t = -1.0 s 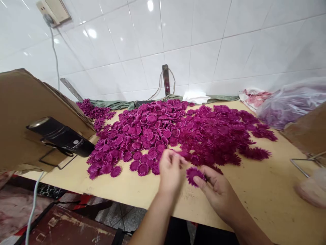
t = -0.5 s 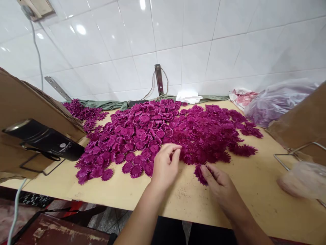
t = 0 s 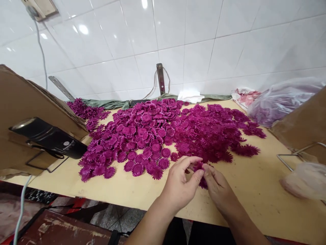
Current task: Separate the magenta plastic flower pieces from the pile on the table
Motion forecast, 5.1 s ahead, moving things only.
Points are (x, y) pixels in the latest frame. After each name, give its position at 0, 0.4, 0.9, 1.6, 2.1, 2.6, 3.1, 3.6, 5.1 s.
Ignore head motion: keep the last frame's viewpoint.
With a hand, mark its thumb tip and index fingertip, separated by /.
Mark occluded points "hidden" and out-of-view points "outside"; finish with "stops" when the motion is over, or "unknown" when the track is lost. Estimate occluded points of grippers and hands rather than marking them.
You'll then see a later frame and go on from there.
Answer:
stack of magenta plastic flower pieces: (201, 174) (191, 192) (204, 170) (193, 189) (207, 170) (198, 170) (194, 167) (185, 167) (184, 170)
left hand: (200, 170)/(204, 166) (174, 140)/(172, 138) (201, 172)/(202, 167) (178, 147)/(179, 151) (188, 156)/(190, 154) (195, 167)/(197, 167) (197, 167)/(189, 170) (189, 163)/(180, 172) (187, 168)/(184, 170)
right hand: (200, 165)/(193, 175) (190, 185)/(189, 196) (204, 161)/(205, 177) (189, 185)/(193, 196) (205, 166)/(205, 177) (203, 162)/(203, 168) (202, 161)/(197, 161) unknown

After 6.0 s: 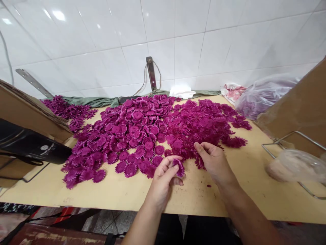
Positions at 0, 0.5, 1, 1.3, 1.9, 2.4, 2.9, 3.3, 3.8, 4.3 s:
stack of magenta plastic flower pieces: (178, 168) (177, 162) (169, 160) (173, 159) (179, 157) (170, 150) (180, 154) (175, 156) (182, 156) (184, 162)
left hand: (181, 164)/(181, 159) (185, 158)/(183, 158) (178, 158)/(177, 158) (180, 157)/(182, 155) (182, 152)/(182, 157) (171, 144)/(169, 149) (185, 153)/(180, 146) (184, 153)/(177, 152) (186, 151)/(182, 146) (192, 158)/(193, 151)
right hand: (193, 143)/(198, 157) (183, 157)/(184, 157) (187, 150)/(190, 157) (186, 152)/(187, 154) (185, 153)/(190, 162) (192, 153)/(190, 157) (189, 146)/(186, 141) (181, 160)/(179, 155) (189, 157)/(184, 155) (195, 151)/(194, 157)

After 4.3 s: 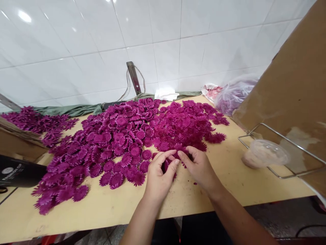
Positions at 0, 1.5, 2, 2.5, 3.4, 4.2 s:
stack of magenta plastic flower pieces: (170, 164) (165, 162) (169, 163) (170, 164) (142, 157) (161, 143)
left hand: (176, 159)/(177, 152) (174, 156)/(171, 161) (174, 155)/(167, 167) (170, 156)/(167, 165) (140, 145)/(147, 149) (165, 133)/(160, 146)
right hand: (179, 151)/(179, 158) (177, 151)/(179, 155) (170, 161)/(171, 162) (172, 160)/(173, 163) (173, 152)/(173, 142) (160, 143)/(161, 142)

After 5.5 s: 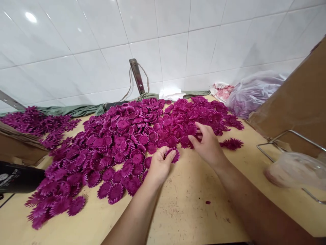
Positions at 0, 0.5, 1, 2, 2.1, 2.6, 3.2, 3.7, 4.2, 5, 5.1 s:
stack of magenta plastic flower pieces: (174, 155) (174, 151) (172, 154) (173, 152) (173, 153) (177, 149) (177, 148) (176, 157) (170, 158) (175, 167) (177, 163)
left hand: (180, 150)/(175, 156) (181, 148)/(177, 157) (179, 147)/(172, 157) (176, 148)/(173, 158) (175, 147)/(171, 158) (180, 149)/(177, 154) (183, 147)/(177, 150) (180, 151)/(176, 155) (172, 145)/(172, 157) (178, 155)/(178, 167) (186, 162)/(183, 166)
right hand: (189, 134)/(189, 125) (176, 147)/(174, 149) (178, 140)/(175, 137) (171, 153)/(169, 151) (171, 154)/(169, 152) (179, 142)/(179, 145) (180, 140)/(180, 144) (179, 139)/(178, 143) (170, 150)/(170, 153) (175, 164)/(171, 162) (179, 159)/(177, 159)

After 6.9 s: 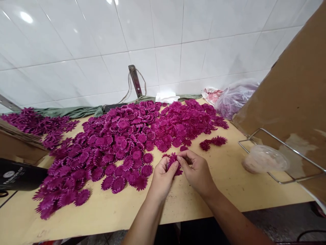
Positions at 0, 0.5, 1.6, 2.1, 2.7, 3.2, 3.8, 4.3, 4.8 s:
stack of magenta plastic flower pieces: (174, 164) (175, 170) (177, 173) (179, 170) (189, 168) (188, 165) (184, 197) (193, 167) (183, 167)
left hand: (182, 161)/(178, 165) (181, 162)/(178, 164) (181, 164)/(182, 163) (178, 161)/(173, 160) (159, 139)/(157, 137) (190, 170)/(186, 158) (158, 143)/(153, 144) (201, 177)/(195, 167) (185, 168)/(182, 167)
right hand: (180, 155)/(178, 158) (188, 139)/(188, 130) (192, 141)/(191, 138) (172, 172)/(173, 168) (185, 168)/(185, 168) (187, 160)/(188, 175) (178, 187)/(184, 197) (192, 155)/(196, 172) (183, 162)/(180, 160)

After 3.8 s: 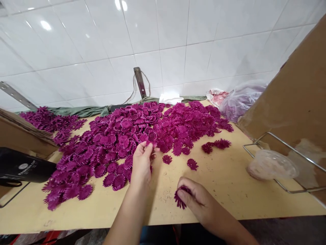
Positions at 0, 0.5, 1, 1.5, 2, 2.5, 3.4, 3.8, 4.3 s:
stack of magenta plastic flower pieces: (182, 197) (193, 168) (183, 167) (172, 169) (174, 170) (176, 173) (174, 172) (178, 171) (178, 170)
left hand: (158, 143)/(154, 144) (200, 179)/(195, 169) (184, 169)/(181, 168) (177, 166)/(172, 175) (174, 161)/(173, 173) (180, 168)/(177, 172) (178, 169)/(174, 175) (181, 167)/(177, 175) (181, 169)/(176, 171)
right hand: (176, 187)/(182, 198) (193, 157)/(196, 173) (183, 163)/(180, 160) (194, 139)/(192, 137) (175, 165)/(177, 166) (193, 146)/(191, 139) (196, 140)/(197, 137) (174, 176)/(172, 167) (189, 151)/(186, 153)

